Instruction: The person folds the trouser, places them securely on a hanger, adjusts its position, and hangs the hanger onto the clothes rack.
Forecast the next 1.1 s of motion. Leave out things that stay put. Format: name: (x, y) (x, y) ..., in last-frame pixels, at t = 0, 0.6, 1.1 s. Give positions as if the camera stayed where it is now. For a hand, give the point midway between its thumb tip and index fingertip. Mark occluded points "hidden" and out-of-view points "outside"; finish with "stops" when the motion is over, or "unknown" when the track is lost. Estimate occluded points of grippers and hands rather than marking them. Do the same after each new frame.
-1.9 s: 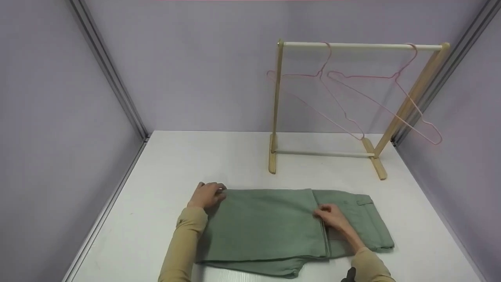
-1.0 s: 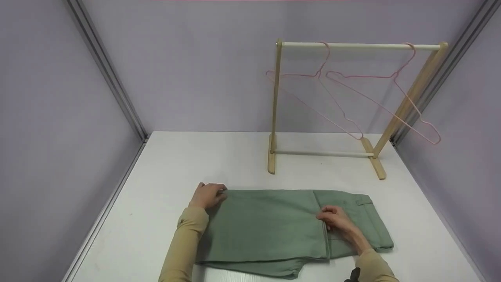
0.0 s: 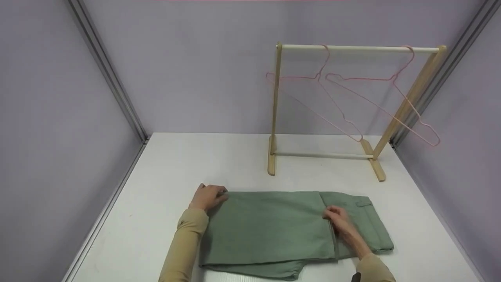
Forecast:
green trousers: (290, 231) (280, 229) (281, 229)
left hand: (225, 196) (212, 191) (214, 192)
right hand: (323, 215) (310, 216) (311, 219)

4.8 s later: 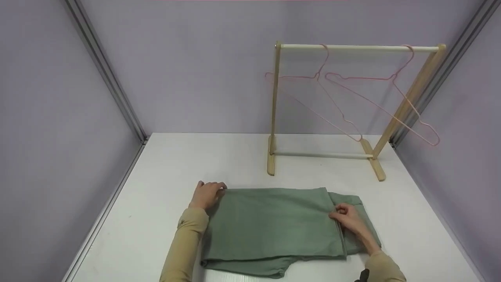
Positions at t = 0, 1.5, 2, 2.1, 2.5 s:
green trousers: (285, 228) (286, 229) (273, 228) stops
left hand: (223, 191) (225, 195) (209, 194) stops

